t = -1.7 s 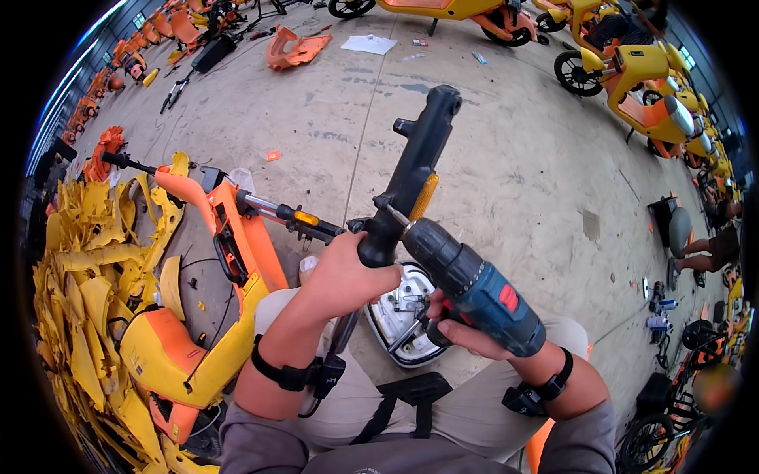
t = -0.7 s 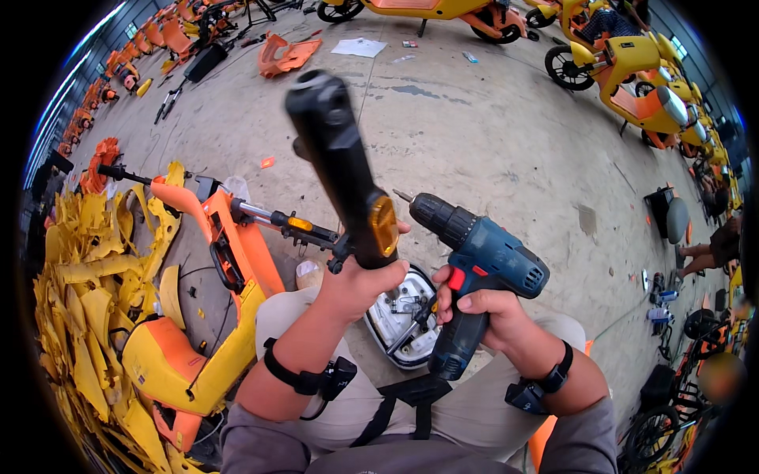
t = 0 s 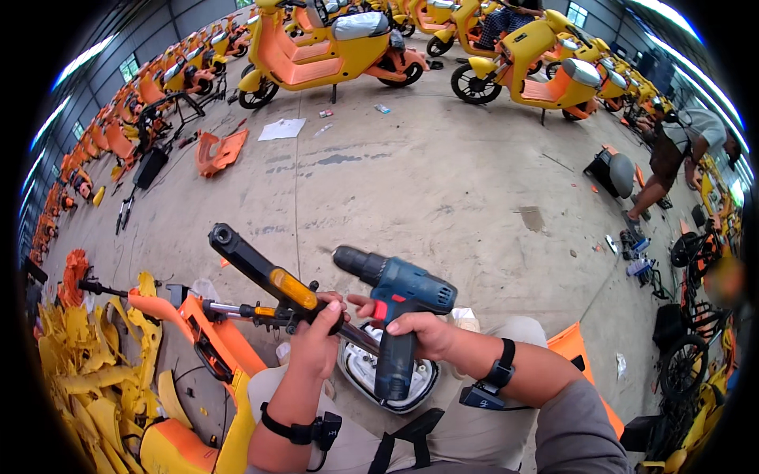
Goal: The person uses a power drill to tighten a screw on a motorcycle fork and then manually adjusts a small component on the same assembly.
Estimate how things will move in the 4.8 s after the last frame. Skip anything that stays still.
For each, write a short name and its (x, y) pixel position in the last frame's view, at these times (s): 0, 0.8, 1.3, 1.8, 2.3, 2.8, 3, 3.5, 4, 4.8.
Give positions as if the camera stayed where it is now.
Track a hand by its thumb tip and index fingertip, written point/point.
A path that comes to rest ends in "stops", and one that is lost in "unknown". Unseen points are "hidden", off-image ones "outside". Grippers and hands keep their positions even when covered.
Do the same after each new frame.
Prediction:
blue cordless power drill: (400, 296) (394, 345) (406, 342) (394, 362) (399, 347) (397, 352) (403, 334) (400, 358) (419, 352) (418, 352)
black fork leg with amber reflector: (296, 296) (337, 324) (337, 324) (337, 324) (337, 324) (337, 324) (337, 324) (314, 287) (308, 297) (332, 304)
left hand: (334, 306)/(332, 299) (320, 315)/(350, 307) (369, 356)/(369, 329) (362, 375)/(358, 360) (360, 356)/(361, 334) (364, 362)/(362, 344) (341, 342)/(335, 296) (316, 314)/(352, 291) (338, 317)/(336, 316) (352, 340)/(340, 333)
right hand: (392, 327)/(361, 313) (401, 383)/(380, 368) (402, 374)/(389, 357) (402, 389)/(389, 378) (395, 380)/(383, 365) (391, 383)/(383, 370) (396, 368)/(386, 352) (396, 399)/(375, 378) (411, 389)/(385, 369) (417, 369)/(400, 357)

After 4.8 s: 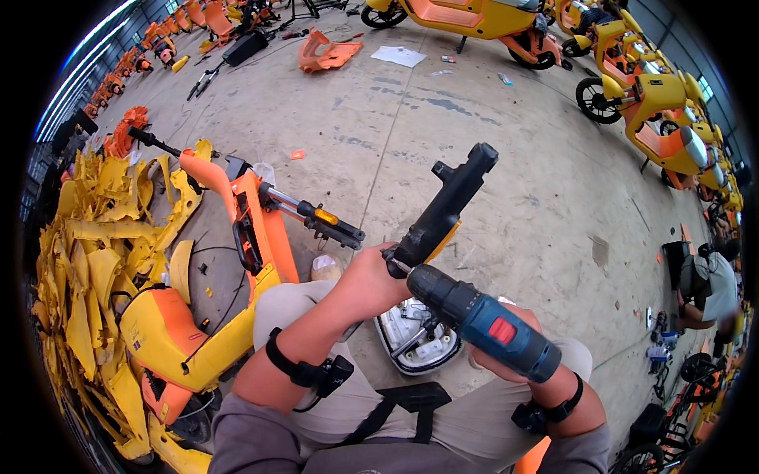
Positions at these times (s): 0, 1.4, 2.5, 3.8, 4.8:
blue cordless power drill: (486, 325) (488, 314) (507, 324) (503, 309) (508, 308)
left hand: (425, 283)/(413, 270) (427, 270)/(415, 250) (422, 289)/(415, 288) (409, 271)/(405, 259) (414, 267)/(404, 257)
right hand: (475, 341)/(467, 321) (465, 356)/(443, 329) (473, 352)/(464, 325) (485, 351)/(475, 339) (485, 352)/(478, 338)

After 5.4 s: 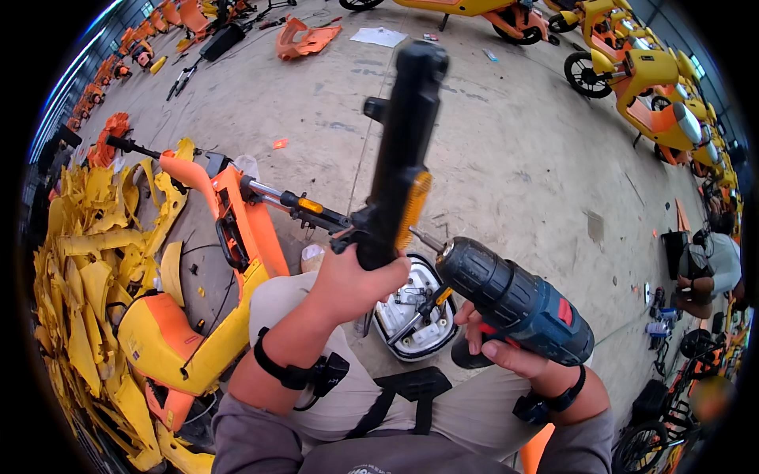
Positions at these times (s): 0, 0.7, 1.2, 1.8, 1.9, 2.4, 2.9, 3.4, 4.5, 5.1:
blue cordless power drill: (522, 308) (495, 315) (500, 308) (482, 330) (487, 320) (488, 316) (487, 303) (493, 318) (488, 326) (475, 342)
black fork leg with amber reflector: (387, 207) (335, 214) (330, 294) (334, 319) (337, 326) (344, 330) (336, 324) (330, 323) (336, 329) (333, 278)
left hand: (405, 266)/(401, 259) (400, 292)/(396, 272) (398, 292)/(393, 271) (400, 308)/(402, 285) (403, 311)/(406, 288) (410, 304)/(408, 281) (411, 294)/(404, 269) (408, 294)/(398, 269) (406, 312)/(409, 283) (391, 301)/(394, 290)
right hand: (486, 343)/(470, 300) (471, 336)/(465, 320) (473, 353)/(452, 312) (457, 360)/(454, 347) (466, 365)/(461, 351) (471, 365)/(461, 353) (487, 340)/(447, 292) (474, 365)/(445, 317) (466, 361)/(459, 347) (469, 343)/(466, 292)

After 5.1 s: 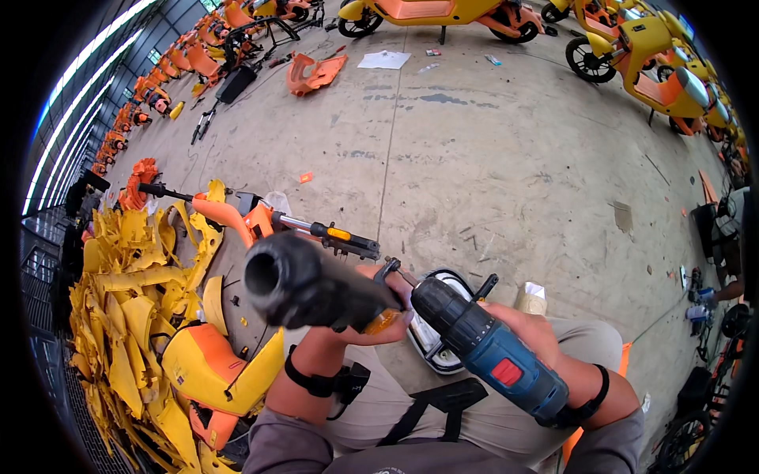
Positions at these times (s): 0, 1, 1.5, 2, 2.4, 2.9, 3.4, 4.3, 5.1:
blue cordless power drill: (489, 348) (485, 344) (479, 346) (481, 346) (485, 343) (484, 342) (497, 330) (489, 351) (478, 374)
black fork leg with amber reflector: (350, 299) (390, 250) (405, 249) (368, 243) (371, 245) (375, 250) (360, 253) (347, 298) (362, 356)
left hand: (405, 316)/(405, 305) (401, 306)/(402, 292) (403, 305)/(403, 295) (399, 306)/(399, 292) (399, 307)/(399, 293) (403, 308)/(402, 291) (407, 309)/(405, 292) (411, 318)/(406, 301) (406, 340)/(405, 319)
right hand: (484, 350)/(475, 301) (490, 342)/(477, 299) (487, 347)/(474, 304) (483, 351)/(471, 303) (485, 351)/(478, 300) (484, 356)/(477, 299) (479, 354)/(481, 304) (481, 362)/(475, 316) (487, 350)/(482, 337)

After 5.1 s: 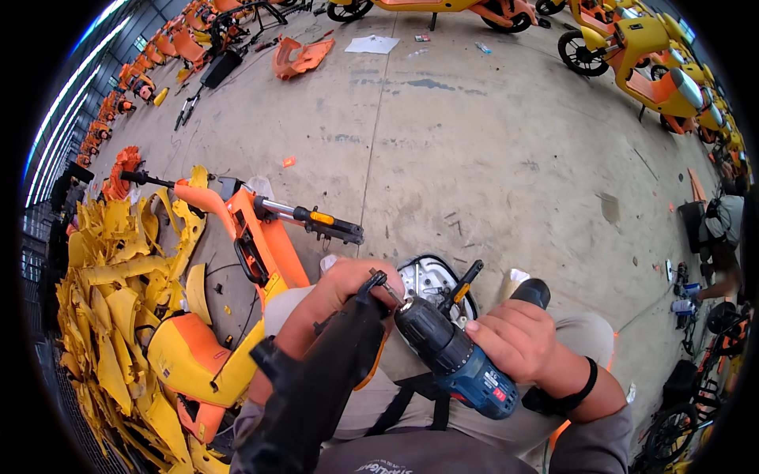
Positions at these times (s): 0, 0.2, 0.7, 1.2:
black fork leg with amber reflector: (347, 344) (358, 362) (386, 371) (386, 373)
left hand: (392, 327)/(392, 305) (398, 353)/(399, 323) (406, 348)/(407, 329) (402, 342)/(410, 329)
right hand: (477, 337)/(471, 324) (477, 333)/(470, 334) (471, 328)/(475, 343) (473, 327)/(477, 344)

